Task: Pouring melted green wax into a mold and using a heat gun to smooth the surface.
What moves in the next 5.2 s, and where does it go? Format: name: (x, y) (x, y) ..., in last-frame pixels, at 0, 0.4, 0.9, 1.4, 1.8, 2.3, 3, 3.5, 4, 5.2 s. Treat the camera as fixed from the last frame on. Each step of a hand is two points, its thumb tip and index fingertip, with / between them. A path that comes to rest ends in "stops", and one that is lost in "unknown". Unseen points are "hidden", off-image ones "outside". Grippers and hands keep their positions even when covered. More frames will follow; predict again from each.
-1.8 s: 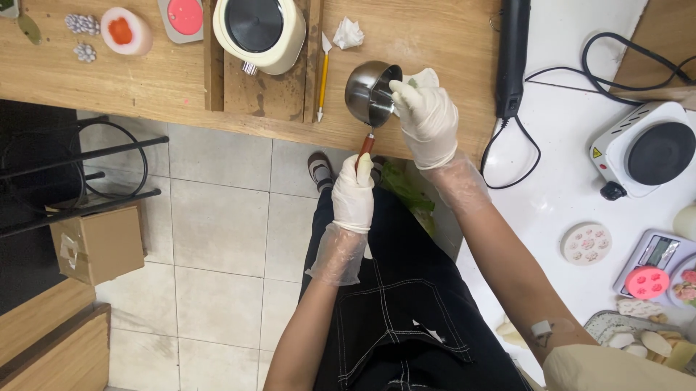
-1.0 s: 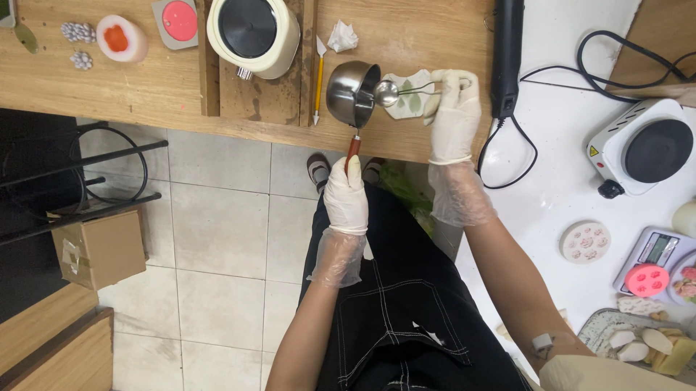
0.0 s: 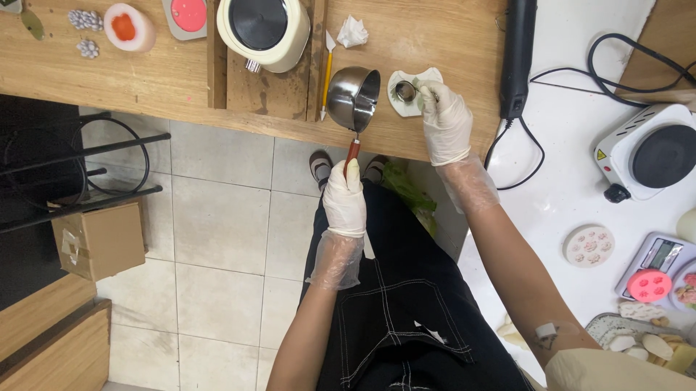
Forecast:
steel pouring pot with wooden handle: (353, 101) (354, 102) (357, 100) (376, 100) (368, 103) (346, 104) (348, 107) (350, 110) stops
small metal spoon: (413, 90) (413, 91) (423, 81) (386, 99) (390, 104) (427, 82) (410, 83) (406, 88) (410, 84) (411, 91)
left hand: (355, 164)/(353, 163) (355, 166)/(352, 163) (357, 163)/(356, 161) (372, 165)/(371, 165) (369, 165)/(367, 169) (351, 166)/(347, 167) (351, 169)/(349, 171) (353, 170)/(350, 171) stops
right hand: (421, 90)/(424, 86) (420, 89)/(423, 86) (472, 63)/(461, 68) (398, 97)/(396, 89) (416, 92)/(407, 95) (473, 70)/(462, 74) (419, 77)/(422, 75) (417, 74)/(419, 77) (419, 69)/(421, 75) (423, 72)/(425, 81)

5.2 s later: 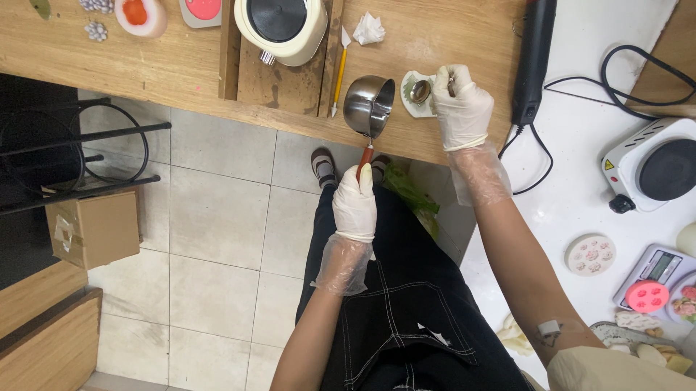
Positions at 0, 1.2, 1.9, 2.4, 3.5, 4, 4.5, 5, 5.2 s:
steel pouring pot with wooden handle: (369, 108) (368, 109) (418, 137) (371, 129) (255, 24) (258, 24) (284, 31) (307, 35) (297, 17)
small metal spoon: (427, 88) (427, 81) (422, 142) (371, 125) (296, 38) stops
left hand: (368, 168)/(366, 169) (367, 169)/(364, 169) (388, 182)/(400, 200) (328, 177)/(344, 196) (262, 83)/(284, 110) (254, 80)/(273, 103) (260, 82)/(291, 97) (245, 99)/(269, 108) (223, 117)/(240, 122)
right hand: (443, 69)/(444, 78) (442, 59)/(444, 69) (467, 133)/(457, 134) (389, 181)/(410, 154) (388, 207)/(412, 189) (384, 206)/(404, 186) (388, 209)/(399, 192) (387, 187)/(390, 175) (390, 184)/(391, 175)

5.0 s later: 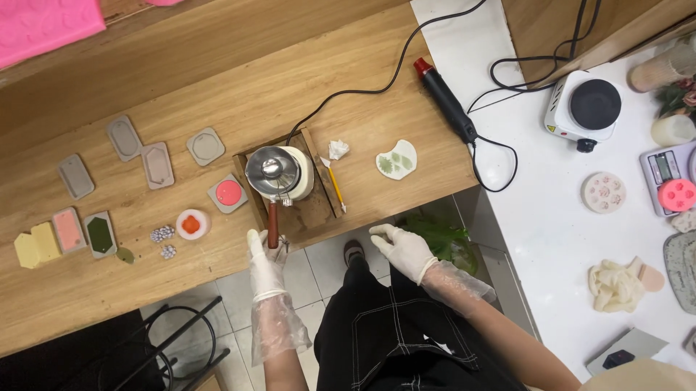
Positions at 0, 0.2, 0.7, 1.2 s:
left hand: (249, 233)/(268, 232) (238, 253)/(251, 252) (248, 321)/(258, 323) (255, 333)/(264, 333)
right hand: (375, 240)/(374, 231) (377, 237)/(376, 231) (346, 209)/(350, 190) (329, 186)/(330, 176)

